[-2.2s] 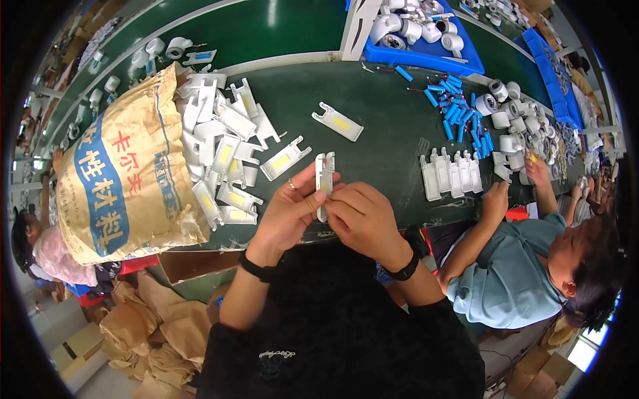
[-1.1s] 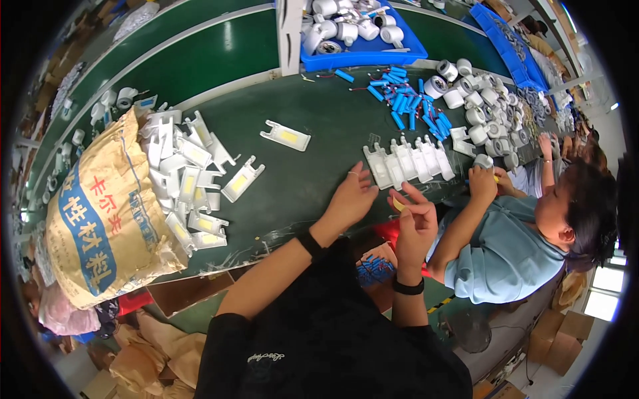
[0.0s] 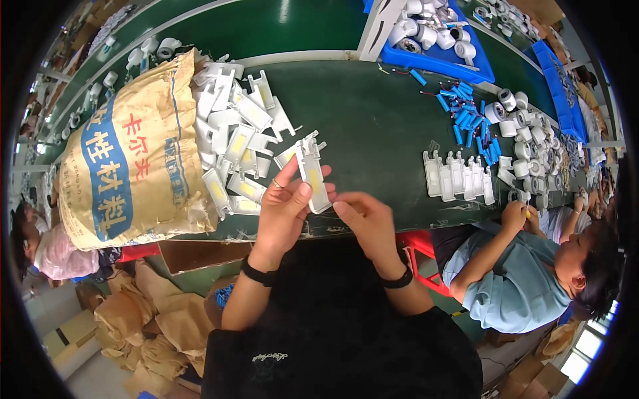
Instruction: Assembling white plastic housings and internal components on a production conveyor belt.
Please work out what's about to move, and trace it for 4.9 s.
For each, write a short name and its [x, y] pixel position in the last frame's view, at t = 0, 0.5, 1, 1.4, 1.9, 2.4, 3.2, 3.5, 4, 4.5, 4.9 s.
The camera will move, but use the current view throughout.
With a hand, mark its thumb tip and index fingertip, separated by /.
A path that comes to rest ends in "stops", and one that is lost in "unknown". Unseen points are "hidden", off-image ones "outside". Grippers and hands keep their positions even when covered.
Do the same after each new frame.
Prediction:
white plastic housing: [313, 177] [318, 187] [332, 186] [416, 125] [429, 124] stops
white plastic housing: [291, 154] [291, 154] [291, 154] [291, 154] [305, 150] [329, 179] [325, 187] [323, 189] [361, 189] [416, 169] [415, 169]
yellow tape backing strips: hidden hidden [336, 188] [414, 195] [393, 201] hidden hidden hidden [409, 176] [449, 221] [401, 218]
left hand: [307, 188]/[300, 151] [311, 194]/[313, 162] [325, 188]/[328, 161] [411, 125]/[410, 119] [303, 160]/[297, 142] [337, 181]/[337, 164] [316, 191]/[319, 166] [319, 195]/[318, 167] [360, 189]/[358, 172] [413, 188]/[406, 165] [272, 115]/[257, 100]
right hand: [341, 200]/[344, 196] [329, 208]/[326, 205] [350, 191]/[352, 183] [421, 202]/[422, 198] [392, 177]/[391, 196] [342, 200]/[335, 203] [335, 214]/[330, 205] [333, 214]/[327, 208] [413, 186]/[414, 185] [454, 210]/[447, 211] [406, 183]/[402, 209]

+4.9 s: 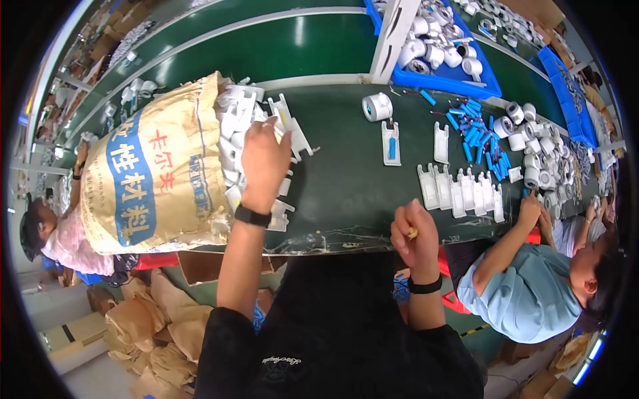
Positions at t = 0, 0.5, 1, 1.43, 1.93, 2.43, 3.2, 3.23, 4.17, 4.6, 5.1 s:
white plastic housing: [266, 125] [267, 127] [327, 190] [332, 197] [333, 200] [393, 194] [414, 186] stops
white plastic housing: [282, 114] [282, 114] [282, 114] [282, 114] [282, 114] [282, 114] [287, 105] [283, 106] [319, 176] [323, 189] [333, 195]
yellow tape backing strips: [412, 233] [362, 233] [364, 240] [387, 228] [410, 214] [429, 202] [401, 233] [396, 233] [366, 215] stops
left hand: [292, 136]/[277, 122] [280, 140]/[252, 114] [320, 192]/[323, 167] [322, 197]/[328, 177] [326, 202]/[329, 180] [388, 193]/[387, 181] [294, 111]/[278, 96] [291, 113]/[275, 99] [307, 185]/[312, 160] [311, 191]/[316, 170] [323, 197]/[328, 176]
right hand: [417, 201]/[413, 225] [349, 203]/[341, 188] [341, 207]/[334, 216] [344, 224]/[340, 219] [341, 226]/[338, 223] [435, 205]/[434, 205] [403, 199]/[403, 222] [399, 199]/[399, 221] [335, 203]/[335, 207] [331, 215]/[329, 210] [340, 212]/[341, 208]

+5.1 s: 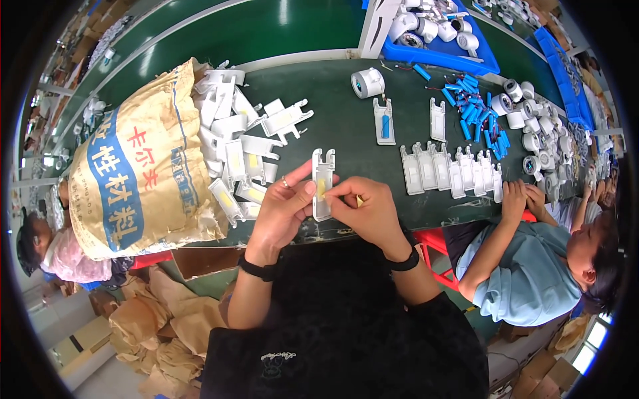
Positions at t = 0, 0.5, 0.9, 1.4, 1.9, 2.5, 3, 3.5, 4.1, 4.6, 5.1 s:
white plastic housing: [323, 185] [399, 172] stops
white plastic housing: [286, 118] [286, 118] [286, 118] [263, 161] [315, 191] [313, 197] [311, 196] [324, 203] [386, 184] stops
yellow tape backing strips: [358, 200] [455, 201] [407, 208] hidden hidden hidden hidden [361, 217] [442, 216] [250, 278] hidden
left hand: [312, 184]/[317, 160] [381, 185]/[369, 162] [315, 146]/[304, 122] [279, 154]/[269, 141] [303, 185]/[313, 165] [300, 195]/[309, 170] [302, 194]/[308, 170] [313, 199]/[322, 177] [376, 200]/[366, 174] [271, 293]/[270, 282] [243, 265]/[238, 251]
right hand: [332, 198]/[333, 193] [461, 189]/[456, 190] [410, 179]/[410, 199] [348, 198]/[341, 188] [326, 210]/[320, 203] [326, 219]/[320, 213] [327, 219]/[320, 214] [339, 205]/[338, 198] [455, 203]/[449, 210] [239, 294]/[247, 290] [235, 249]/[237, 254]

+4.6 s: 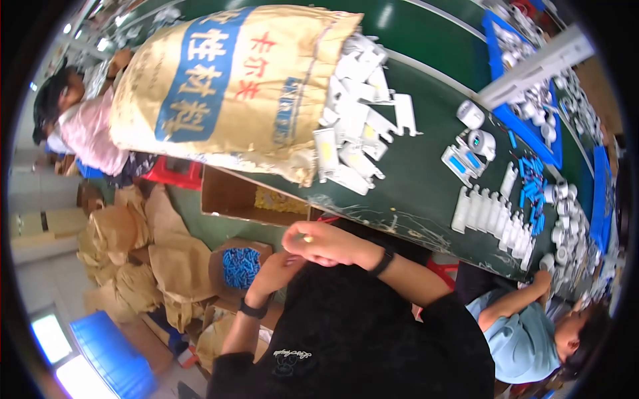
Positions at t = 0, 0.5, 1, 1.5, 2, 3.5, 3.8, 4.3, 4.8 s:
round white head with wired battery bracket: [470, 115] [470, 115] [470, 115] [462, 109] [414, 71] [418, 79] stops
round white head with wired battery bracket: [481, 144] [481, 144] [481, 144] [472, 138] [438, 103] [450, 103] [444, 101] stops
left hand: [302, 263]/[302, 252] [284, 224]/[284, 207] [418, 224]/[422, 201] [468, 121]/[457, 99] [422, 79]/[403, 57] [416, 90]/[417, 92] [413, 92]/[414, 92] [419, 92]/[418, 92] [418, 94]/[419, 95]
right hand: [288, 248]/[293, 249] [281, 204]/[282, 210] [494, 157]/[513, 151] [474, 140]/[478, 140] [453, 110]/[448, 117] [457, 136]/[464, 136] [454, 135]/[456, 132] [449, 130]/[447, 124] [440, 129]/[443, 129]

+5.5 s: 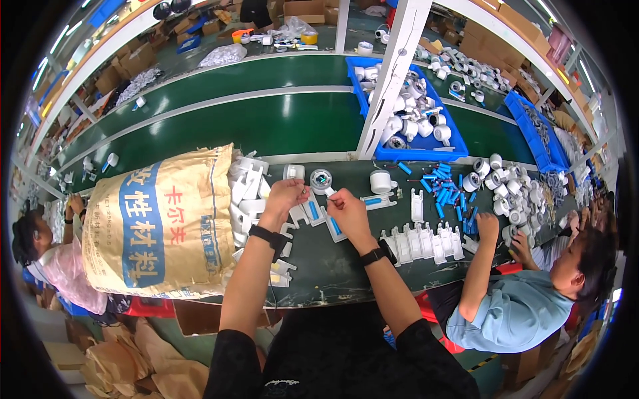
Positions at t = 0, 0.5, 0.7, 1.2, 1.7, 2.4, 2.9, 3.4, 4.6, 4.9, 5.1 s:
round white head with wired battery bracket: [294, 174] [299, 173] [299, 178] [296, 133] [275, 98] stops
round white head with wired battery bracket: [321, 181] [321, 181] [320, 182] [306, 153] [247, 114] stops
round white head with wired battery bracket: [380, 182] [380, 182] [380, 182] [380, 182] [380, 182] [324, 180] [307, 172] [302, 171] stops
left hand: [302, 185]/[305, 183] [302, 184]/[304, 183] [302, 185]/[304, 185] [297, 148]/[298, 153] [272, 131]/[274, 134] [333, 181]/[324, 177] [311, 185]/[296, 165] [301, 185]/[288, 159] [296, 185]/[297, 159] stops
right hand: [329, 203]/[333, 200] [328, 203]/[333, 201] [328, 205]/[333, 201] [313, 160]/[316, 154] [312, 147]/[311, 134] [342, 191]/[350, 166] [330, 193]/[334, 182] [325, 184]/[328, 179] [317, 185]/[322, 183] stops

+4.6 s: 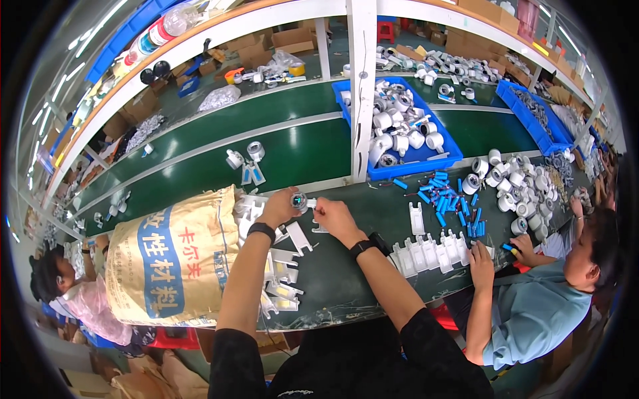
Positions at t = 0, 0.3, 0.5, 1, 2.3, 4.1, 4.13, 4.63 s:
white plastic housing: [299, 237] [299, 237] [299, 237] [299, 237] [297, 327] [307, 293] [307, 293] [345, 283]
round white head with wired battery bracket: [299, 201] [297, 202] [298, 201] [277, 163] [236, 184] stops
yellow tape backing strip: hidden hidden hidden hidden [293, 329] [304, 293] [305, 293] [375, 260]
left hand: [299, 215]/[296, 191] [298, 216]/[295, 192] [298, 214]/[294, 190] [283, 169]/[269, 165] [275, 312]/[297, 304] [296, 290]/[299, 274] [297, 289]/[300, 273] [339, 280]/[343, 270]
right hand: [316, 214]/[321, 211] [315, 214]/[320, 211] [314, 214]/[319, 210] [340, 259]/[342, 241] [304, 320]/[297, 322] [314, 304]/[310, 300] [315, 304]/[311, 300] [385, 266]/[385, 260]

